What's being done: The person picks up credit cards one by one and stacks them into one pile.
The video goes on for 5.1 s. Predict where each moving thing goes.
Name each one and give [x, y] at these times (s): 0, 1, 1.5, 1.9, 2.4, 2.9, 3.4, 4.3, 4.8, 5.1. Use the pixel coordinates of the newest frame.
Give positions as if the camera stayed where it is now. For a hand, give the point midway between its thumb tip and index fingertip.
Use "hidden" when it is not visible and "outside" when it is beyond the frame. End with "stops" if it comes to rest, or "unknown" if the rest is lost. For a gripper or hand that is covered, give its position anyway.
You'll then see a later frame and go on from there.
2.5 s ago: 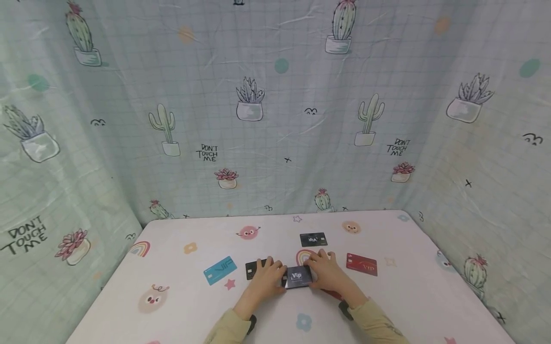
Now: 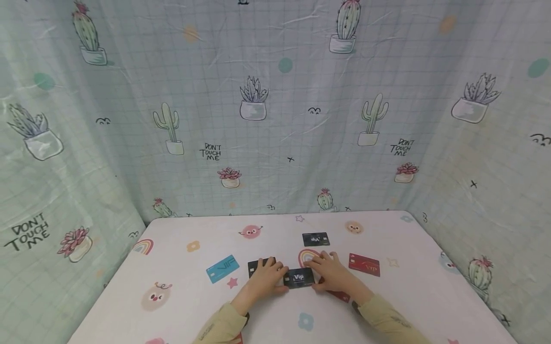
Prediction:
left hand: [288, 279] [278, 282] [265, 280] [257, 277] [247, 270] [252, 268] stops
right hand: [306, 276] [299, 275] [288, 274] [281, 271] [275, 270] [272, 268] stops

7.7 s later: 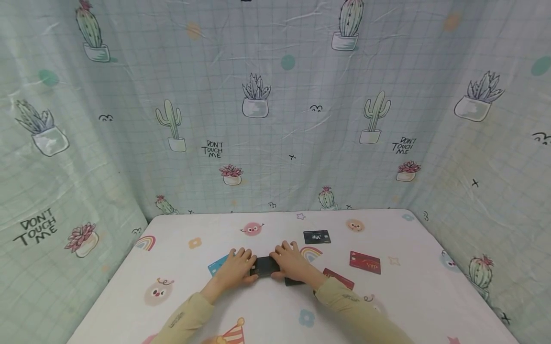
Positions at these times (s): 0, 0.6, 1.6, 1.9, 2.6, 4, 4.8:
plain black chip card: [265, 266] [268, 267] [280, 270] [285, 272] [296, 275] [301, 272] [301, 273]
left hand: [254, 269] [258, 272] [270, 275] [274, 276] [285, 278] stops
right hand: [269, 266] [271, 268] [283, 272] [288, 274] [299, 276] [309, 273] [309, 273]

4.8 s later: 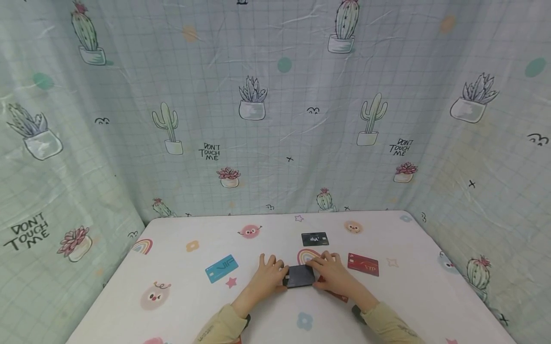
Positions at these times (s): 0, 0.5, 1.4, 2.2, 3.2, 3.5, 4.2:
left hand: [285, 280] [285, 281] [285, 282] [285, 282] [287, 278] [289, 271] [299, 252]
right hand: [307, 276] [307, 278] [306, 278] [306, 278] [308, 276] [313, 270] [322, 254]

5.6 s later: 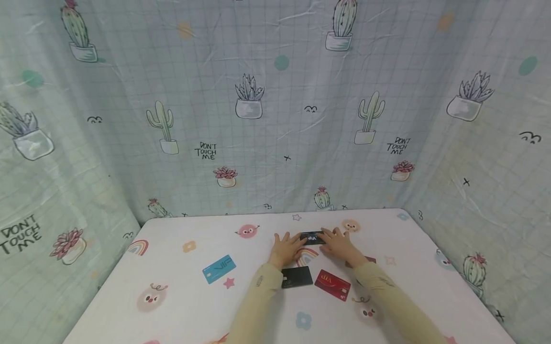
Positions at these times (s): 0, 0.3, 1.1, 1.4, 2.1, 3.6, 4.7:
black VIP card: [313, 238] [312, 238] [310, 245] [309, 246] [309, 247] [307, 248] [302, 259]
left hand: [303, 246] [304, 247] [301, 250] [304, 247] [303, 246] [300, 247] [295, 260]
right hand: [318, 241] [317, 242] [313, 250] [312, 249] [313, 247] [310, 248] [304, 259]

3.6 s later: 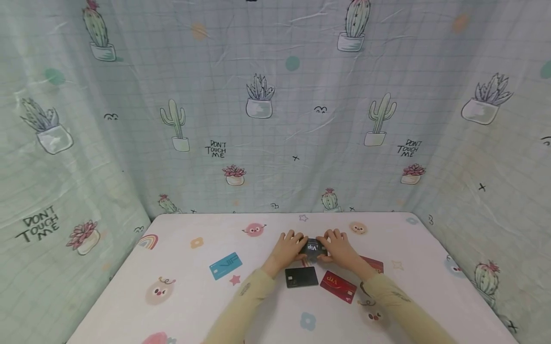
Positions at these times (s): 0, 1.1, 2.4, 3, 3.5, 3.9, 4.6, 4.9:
black VIP card: [313, 248] [309, 259] [303, 273] stops
left hand: [306, 247] [302, 260] [293, 275] [292, 278] stops
right hand: [316, 249] [311, 260] [306, 273] [306, 274] stops

